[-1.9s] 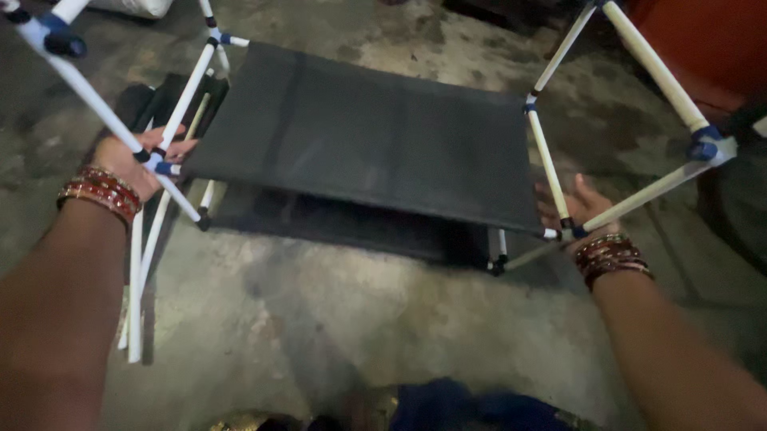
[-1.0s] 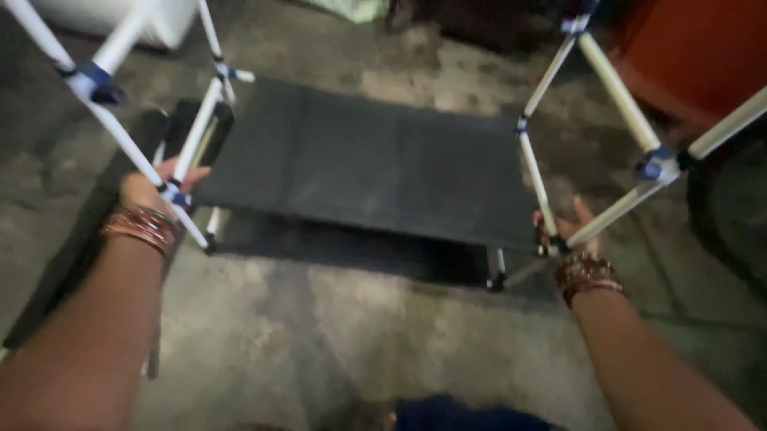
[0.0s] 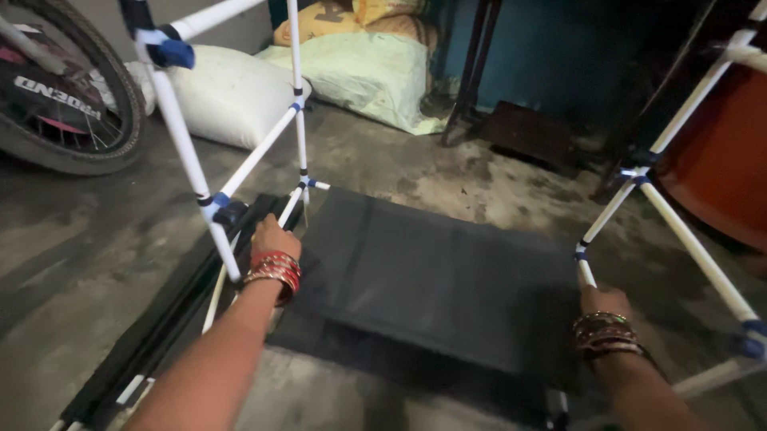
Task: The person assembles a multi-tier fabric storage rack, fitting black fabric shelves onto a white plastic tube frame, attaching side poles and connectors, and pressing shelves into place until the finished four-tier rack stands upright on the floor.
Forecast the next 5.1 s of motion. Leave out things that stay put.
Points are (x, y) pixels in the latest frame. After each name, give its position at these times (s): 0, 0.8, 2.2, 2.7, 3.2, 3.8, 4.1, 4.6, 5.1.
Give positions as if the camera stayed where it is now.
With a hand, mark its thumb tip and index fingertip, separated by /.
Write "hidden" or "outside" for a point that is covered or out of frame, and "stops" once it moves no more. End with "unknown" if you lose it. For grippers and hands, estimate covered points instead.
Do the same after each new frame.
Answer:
black fabric shelf with white rods: (156, 321) (156, 321) (156, 321) (156, 321) (156, 321) (156, 321) (178, 301) (183, 303) (141, 284)
left hand: (289, 231)/(275, 222) (305, 201)/(300, 172) (414, 395)/(422, 340) (299, 377)/(290, 335) (103, 389)/(93, 355) (100, 401)/(93, 382) (116, 412)/(111, 383) (121, 398)/(123, 392) outside
right hand: (586, 281)/(600, 299) (569, 251)/(595, 247) (479, 420)/(486, 363) (456, 402)/(467, 351) (236, 429)/(242, 366) (173, 417)/(178, 375) (171, 408)/(173, 372) (196, 395)/(196, 364) (164, 397)/(168, 352)

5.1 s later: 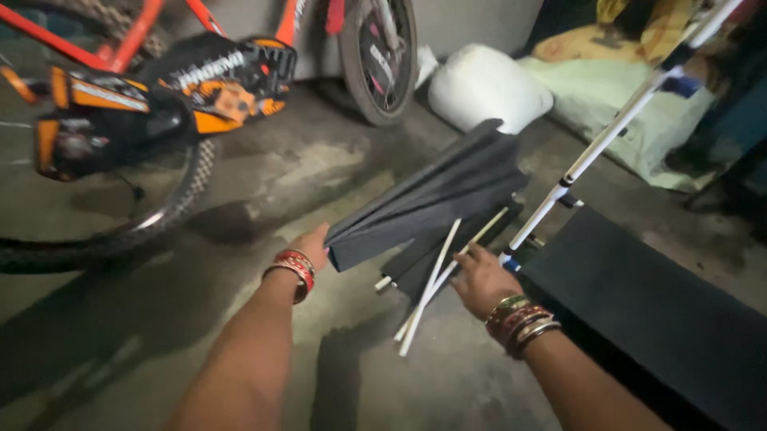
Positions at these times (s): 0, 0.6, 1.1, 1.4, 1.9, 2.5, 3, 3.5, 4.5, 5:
black fabric shelf with white rods: (431, 198) (294, 230) (302, 278) (439, 288) outside outside outside (763, 338) (711, 322) (732, 323)
left hand: (326, 249)/(327, 233) (100, 225)/(114, 219) (57, 239)/(98, 176) (173, 213)/(220, 157) (468, 205)/(488, 201) (556, 233)/(574, 214) (581, 238)/(584, 226) (581, 216)/(595, 209) (554, 152)/(559, 151) (553, 154)/(556, 157)
right hand: (454, 282)/(459, 252) (487, 258)/(489, 184) (544, 298)/(547, 194) (646, 395)/(700, 246) outside outside outside outside outside outside

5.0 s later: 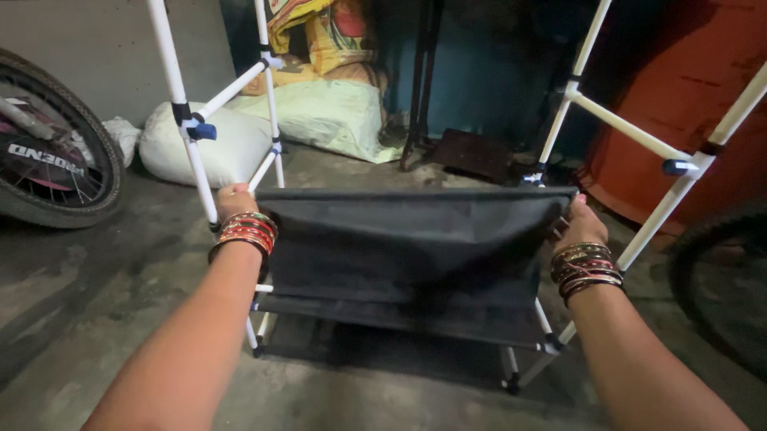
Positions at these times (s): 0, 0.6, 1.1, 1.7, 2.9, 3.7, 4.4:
black fabric shelf with white rods: (410, 248) (413, 253) (412, 245) (403, 236) (400, 225) (401, 226) (410, 219)
white tube rack with black shelves: (405, 321) (405, 321) (405, 321) (405, 321) (396, 277) (392, 281) (407, 298)
left hand: (240, 187)/(247, 187) (255, 177)/(260, 177) (259, 182)/(260, 187) (255, 165)/(263, 161) (278, 148)/(268, 142) (278, 145)/(278, 151) (388, 147)/(391, 137)
right hand: (581, 194)/(567, 198) (596, 204)/(574, 208) (594, 219)/(578, 212) (564, 182)/(576, 163) (394, 179)/(408, 179) (394, 173)/(405, 171) (545, 165)/(549, 163)

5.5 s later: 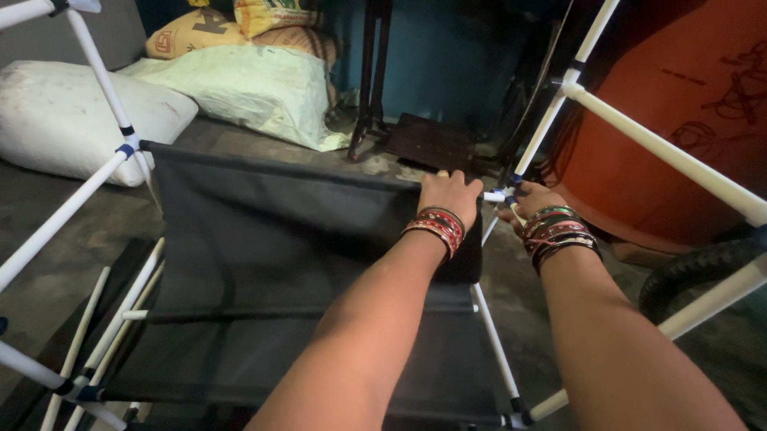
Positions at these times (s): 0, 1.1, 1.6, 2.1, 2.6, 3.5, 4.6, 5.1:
black fabric shelf with white rods: (318, 239) (304, 240) (304, 241) (299, 238) (301, 239) (308, 240) (325, 242) (329, 244)
left hand: (469, 195)/(472, 192) (484, 195)/(490, 192) (483, 202)/(487, 199) (480, 190)/(489, 187) (481, 191)/(491, 189) (449, 178)/(431, 173) (161, 176)/(126, 133) (159, 315)/(143, 293)
right hand: (510, 206)/(518, 184) (513, 200)/(512, 188) (510, 205)/(509, 191) (519, 200)/(521, 186) (510, 207)/(515, 187) (504, 204)/(510, 185) (485, 208)/(523, 173) (459, 305)/(463, 282)

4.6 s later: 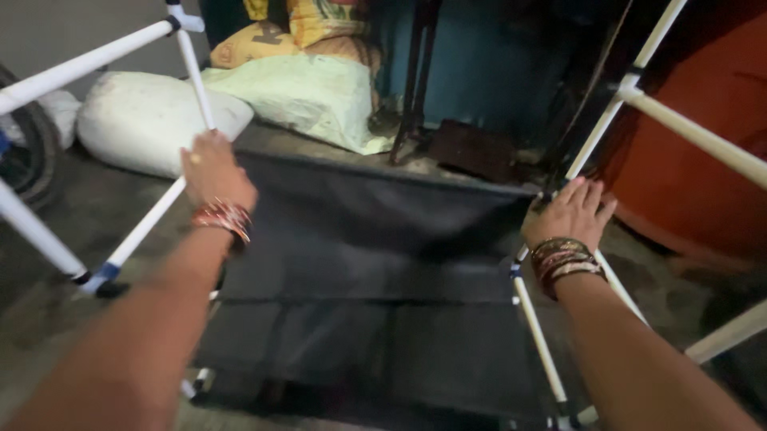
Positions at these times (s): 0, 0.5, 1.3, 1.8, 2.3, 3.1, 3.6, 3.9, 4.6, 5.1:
black fabric shelf with white rods: (378, 237) (380, 239) (384, 242) (388, 232) (389, 226) (386, 232) (388, 234) (387, 232) (374, 218) (353, 228)
white tube rack with black shelves: (378, 341) (378, 341) (378, 341) (378, 341) (378, 341) (363, 333) (367, 333) (368, 328) (358, 332) (354, 329)
left hand: (241, 170)/(215, 132) (231, 293)/(219, 273) (184, 267)/(187, 258) (195, 271)/(194, 268) (120, 286)/(84, 271) (144, 283)/(134, 262) (145, 285)/(138, 267) (139, 283)/(140, 263) (127, 325)/(77, 308) (562, 342)/(582, 315)
right hand: (536, 210)/(577, 177) (504, 306)/(508, 285) (538, 332)/(547, 334) (519, 287)/(506, 286) (502, 299)/(497, 286) (506, 310)/(494, 299) (499, 309)/(488, 298) (498, 306)/(490, 295) (481, 283)/(473, 280) (521, 328)/(512, 311)

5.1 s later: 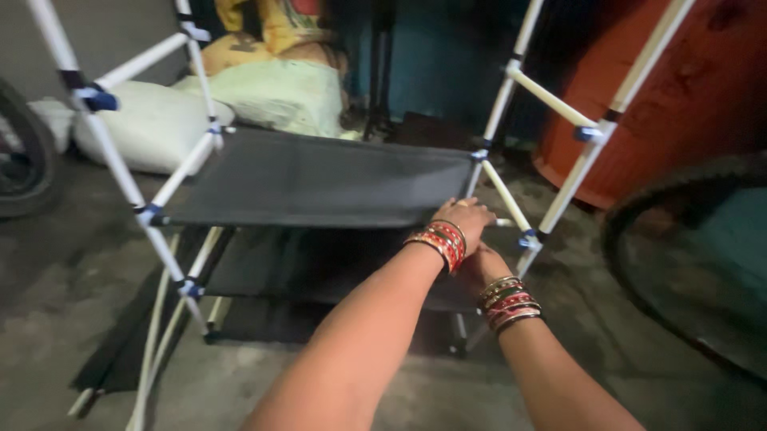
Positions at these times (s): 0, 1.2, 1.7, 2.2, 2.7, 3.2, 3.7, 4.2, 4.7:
black fabric shelf with white rods: (330, 183) (333, 182) (336, 182) (335, 181) (332, 181) (342, 185) (345, 176) stops
white tube rack with black shelves: (336, 257) (336, 260) (338, 260) (338, 261) (335, 260) (338, 266) (353, 255) (341, 252) (341, 255)
left hand: (483, 235)/(495, 216) (502, 238)/(512, 226) (511, 239)/(516, 232) (511, 239)/(510, 230) (506, 239)/(508, 231) (473, 238)/(471, 225) (111, 205)/(119, 210) (155, 166)/(185, 170) (160, 179)/(168, 172)
right hand: (461, 242)/(455, 232) (528, 233)/(525, 221) (531, 226)/(527, 219) (526, 226)/(525, 220) (522, 234)/(516, 217) (522, 237)/(515, 217) (554, 204)/(528, 204) (542, 173)/(505, 197) (520, 183)/(509, 199)

